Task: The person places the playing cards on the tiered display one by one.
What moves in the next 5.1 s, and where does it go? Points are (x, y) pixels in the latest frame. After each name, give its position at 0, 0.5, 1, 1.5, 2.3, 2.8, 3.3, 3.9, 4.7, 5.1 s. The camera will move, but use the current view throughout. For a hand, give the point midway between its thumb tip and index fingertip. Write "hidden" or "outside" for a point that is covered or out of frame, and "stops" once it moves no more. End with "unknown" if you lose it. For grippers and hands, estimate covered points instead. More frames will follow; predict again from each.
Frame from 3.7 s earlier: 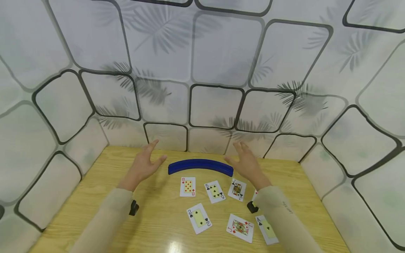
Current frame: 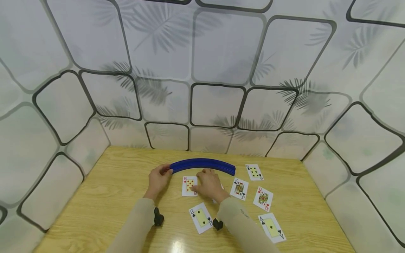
ten of diamonds playing card: (190, 186) (190, 185) (190, 182) (188, 176) (188, 166) (186, 161) (185, 159) (182, 156) (179, 156) (178, 157)
right hand: (193, 181) (193, 180) (194, 174) (194, 168) (195, 159) (193, 154) (191, 152) (188, 150) (185, 150) (184, 151)

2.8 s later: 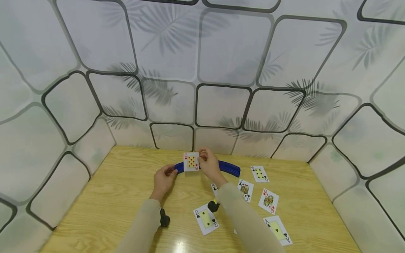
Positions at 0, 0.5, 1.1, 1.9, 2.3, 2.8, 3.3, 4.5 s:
ten of diamonds playing card: (191, 162) (190, 159) (186, 156) stops
right hand: (198, 155) (196, 153) (192, 150) (189, 151) (189, 152) (190, 153) (191, 152) (201, 171)

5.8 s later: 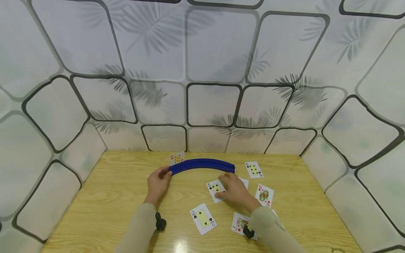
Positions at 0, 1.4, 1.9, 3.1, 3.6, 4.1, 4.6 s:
eight of spades playing card: (216, 190) (217, 192) (217, 190) (210, 177) (204, 173) (198, 169) (193, 167)
right hand: (217, 186) (216, 187) (216, 186) (213, 171) (208, 167) (202, 165) (197, 164)

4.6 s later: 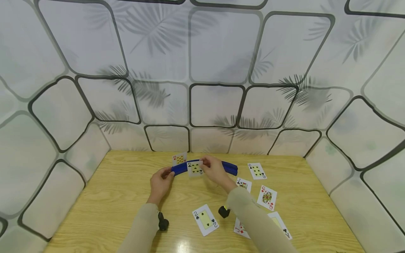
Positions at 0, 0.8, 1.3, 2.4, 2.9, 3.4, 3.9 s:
eight of spades playing card: (196, 168) (186, 164) (183, 164) stops
right hand: (199, 164) (191, 161) (187, 161) (186, 164) (186, 163) (187, 161) (192, 163)

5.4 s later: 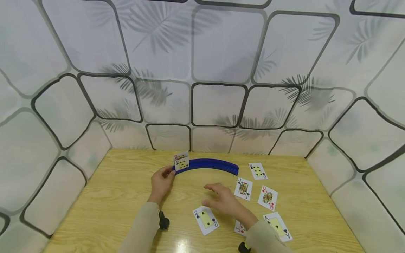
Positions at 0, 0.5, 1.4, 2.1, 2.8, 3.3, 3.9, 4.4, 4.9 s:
two of spades playing card: (206, 219) (206, 219) (206, 219) (206, 217) (207, 206) (207, 194) (208, 177) (204, 171) (202, 164)
right hand: (203, 193) (206, 206) (207, 213) (207, 212) (210, 195) (211, 189) (212, 174) (209, 167) (207, 160)

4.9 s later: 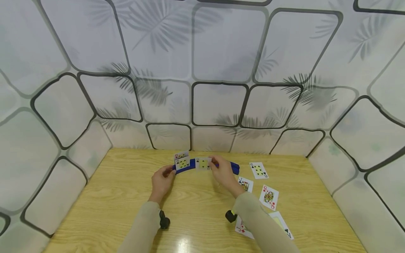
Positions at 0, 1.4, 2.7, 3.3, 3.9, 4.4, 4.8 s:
two of spades playing card: (203, 164) (199, 154) stops
right hand: (208, 160) (204, 151) (203, 151) (204, 151) (214, 154) (228, 161) (237, 168)

